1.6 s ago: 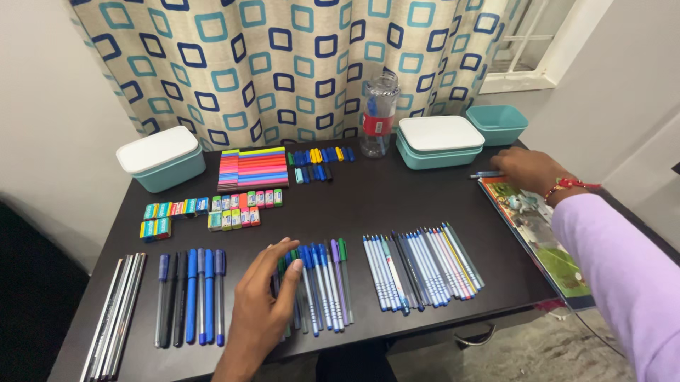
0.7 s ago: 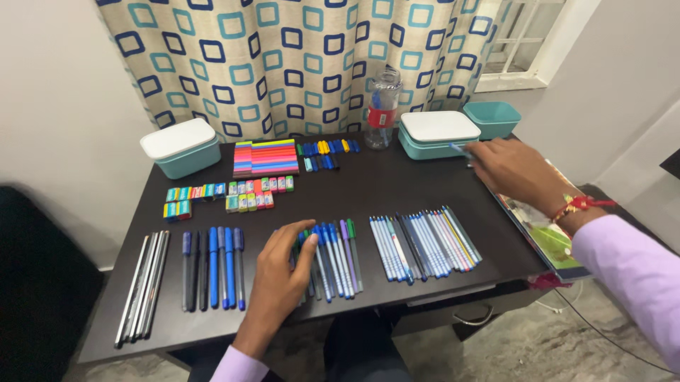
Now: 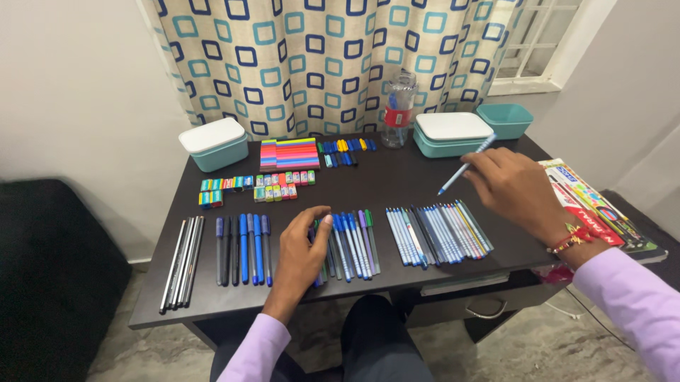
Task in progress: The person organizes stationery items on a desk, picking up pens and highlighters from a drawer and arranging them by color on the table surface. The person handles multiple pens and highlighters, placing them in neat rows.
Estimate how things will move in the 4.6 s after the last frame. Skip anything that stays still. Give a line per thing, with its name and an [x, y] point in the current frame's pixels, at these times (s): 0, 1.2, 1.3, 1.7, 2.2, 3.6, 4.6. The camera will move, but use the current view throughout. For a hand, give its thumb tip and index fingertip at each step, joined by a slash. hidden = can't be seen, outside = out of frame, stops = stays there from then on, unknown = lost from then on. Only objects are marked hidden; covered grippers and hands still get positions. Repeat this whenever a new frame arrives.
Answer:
light blue striped pencil: [466, 166] [477, 222] stops
gray-blue striped pencil: [500, 160] [500, 160] [500, 160] [500, 160] [500, 160] [518, 159] [522, 143]
left hand: [328, 217]/[327, 208] [327, 216]/[325, 207] [328, 216]/[325, 207] [328, 215]/[325, 206] [325, 212]/[326, 202] [505, 156]/[506, 156] [509, 147]/[518, 137]
right hand: [467, 176]/[469, 161] [481, 216]/[484, 215] [481, 216]/[483, 214] [483, 202]/[483, 196] [492, 205]/[494, 197] [499, 200]/[497, 195] [501, 199]/[499, 195]

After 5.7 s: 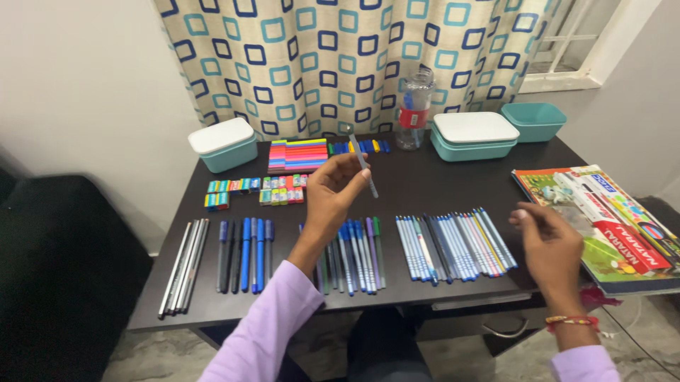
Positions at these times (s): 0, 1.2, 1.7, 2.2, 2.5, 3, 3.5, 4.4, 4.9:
gray-blue striped pencil: [362, 164] [384, 170] [507, 211] [499, 236] stops
left hand: [365, 174]/[363, 158] [365, 188]/[367, 175] [337, 172]/[338, 156] [338, 172]/[339, 161] [337, 171]/[339, 162] [333, 169]/[340, 163] [427, 239]/[426, 233] [539, 324]/[505, 300] [557, 320]/[519, 296]
right hand: [522, 215]/[521, 205] [386, 182]/[390, 168] [503, 210]/[512, 201] [505, 221]/[509, 220] [501, 226]/[504, 219] [501, 228]/[504, 218] [524, 216]/[523, 217] stops

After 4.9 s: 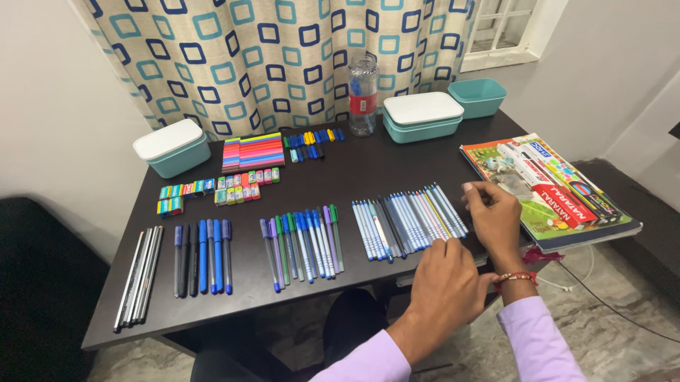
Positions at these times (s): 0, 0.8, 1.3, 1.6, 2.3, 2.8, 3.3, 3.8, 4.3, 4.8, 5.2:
left hand: [495, 281]/[463, 263] [490, 271]/[474, 258] [468, 282]/[456, 271] [431, 290]/[412, 283] [430, 292]/[411, 285] [300, 233]/[293, 229] [265, 209]/[252, 192] [263, 211]/[254, 195] [260, 212]/[255, 199] [258, 216]/[254, 201] [300, 236]/[290, 211]
right hand: [468, 187]/[466, 187] [478, 184]/[474, 185] [479, 185]/[474, 184] [477, 186]/[472, 184] [478, 186]/[473, 185] [475, 186]/[472, 185] [473, 186]/[471, 189] [477, 197]/[475, 193] [480, 210]/[472, 210] [430, 236]/[470, 165] [377, 246]/[450, 176]

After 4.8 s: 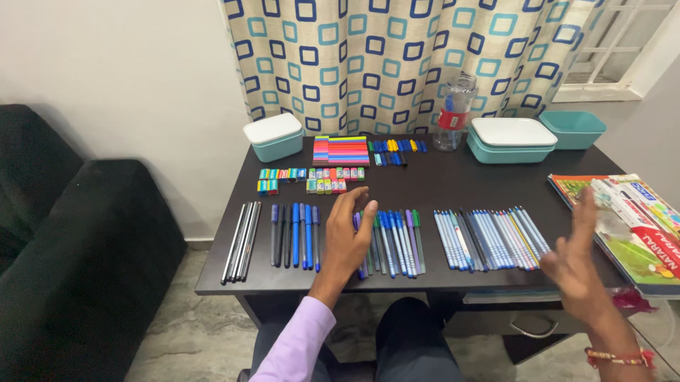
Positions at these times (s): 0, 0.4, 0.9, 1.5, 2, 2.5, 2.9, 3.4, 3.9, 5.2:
set of connected colorful markers: [341, 151] [341, 151] [341, 151] [341, 151] [341, 151] [341, 151] [344, 148] [344, 147] [342, 139] [439, 191]
left hand: [372, 203]/[366, 190] [412, 227]/[406, 203] [514, 253]/[498, 204] [488, 303]/[479, 253] [421, 247]/[396, 204] [330, 133]/[326, 141] [342, 147]/[321, 139] [335, 140]/[315, 136] [326, 132]/[314, 126] [422, 157]/[426, 152]
right hand: [538, 250]/[587, 190] [478, 251]/[566, 197] [528, 261]/[502, 218] [530, 309]/[471, 224] [425, 265]/[392, 193] [364, 165]/[361, 153] [370, 161]/[363, 152] [367, 160]/[361, 155] [368, 162]/[362, 152] [454, 190]/[450, 165]

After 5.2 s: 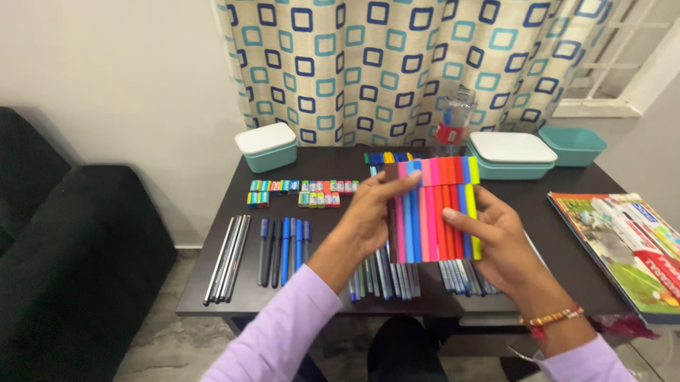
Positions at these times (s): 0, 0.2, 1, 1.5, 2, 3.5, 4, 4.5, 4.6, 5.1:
set of connected colorful markers: [432, 210] [461, 228] [510, 275] [536, 320] [539, 332] [515, 353] [511, 360] outside outside outside
dark desk drawer with metal handle: [499, 335] [499, 335] [499, 335] [499, 335] [586, 339] outside outside outside stops
left hand: [414, 176]/[419, 170] [452, 215]/[458, 205] [499, 262]/[502, 252] [531, 316]/[531, 297] [538, 328]/[537, 311] [514, 349]/[516, 330] [511, 358]/[510, 338] [499, 376]/[502, 362] [500, 379]/[501, 364] outside/[507, 368]
right hand: [448, 212]/[443, 184] [476, 233]/[474, 203] [618, 320]/[605, 297] [610, 362]/[603, 348] [522, 362]/[513, 338] outside outside outside outside outside

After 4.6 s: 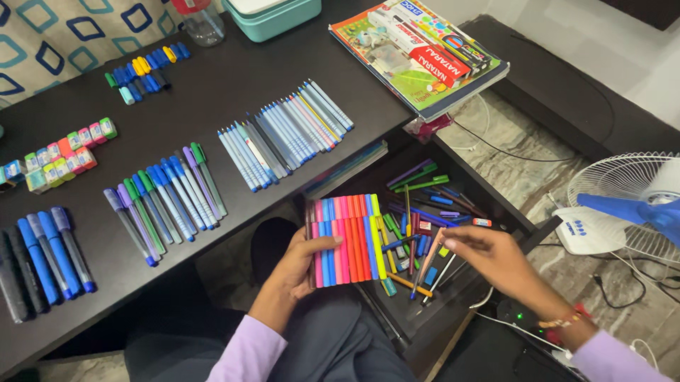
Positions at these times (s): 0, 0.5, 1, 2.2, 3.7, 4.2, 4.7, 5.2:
set of connected colorful markers: [346, 240] [350, 243] [354, 243] [316, 179] [201, 65] [91, 67] [50, 83] [48, 99]
left hand: [339, 240]/[342, 224] [344, 241]/[348, 224] [345, 240]/[352, 221] [230, 145]/[281, 142] [161, 82]/[167, 86] [40, 92]/[38, 79] outside/[4, 108] [20, 124]/[10, 114]
right hand: [451, 246]/[444, 234] [425, 248]/[419, 237] [414, 244]/[405, 229] [362, 201]/[351, 195] [232, 46]/[230, 40] [122, 42]/[126, 35] [70, 59]/[81, 57] [72, 81]/[82, 73]

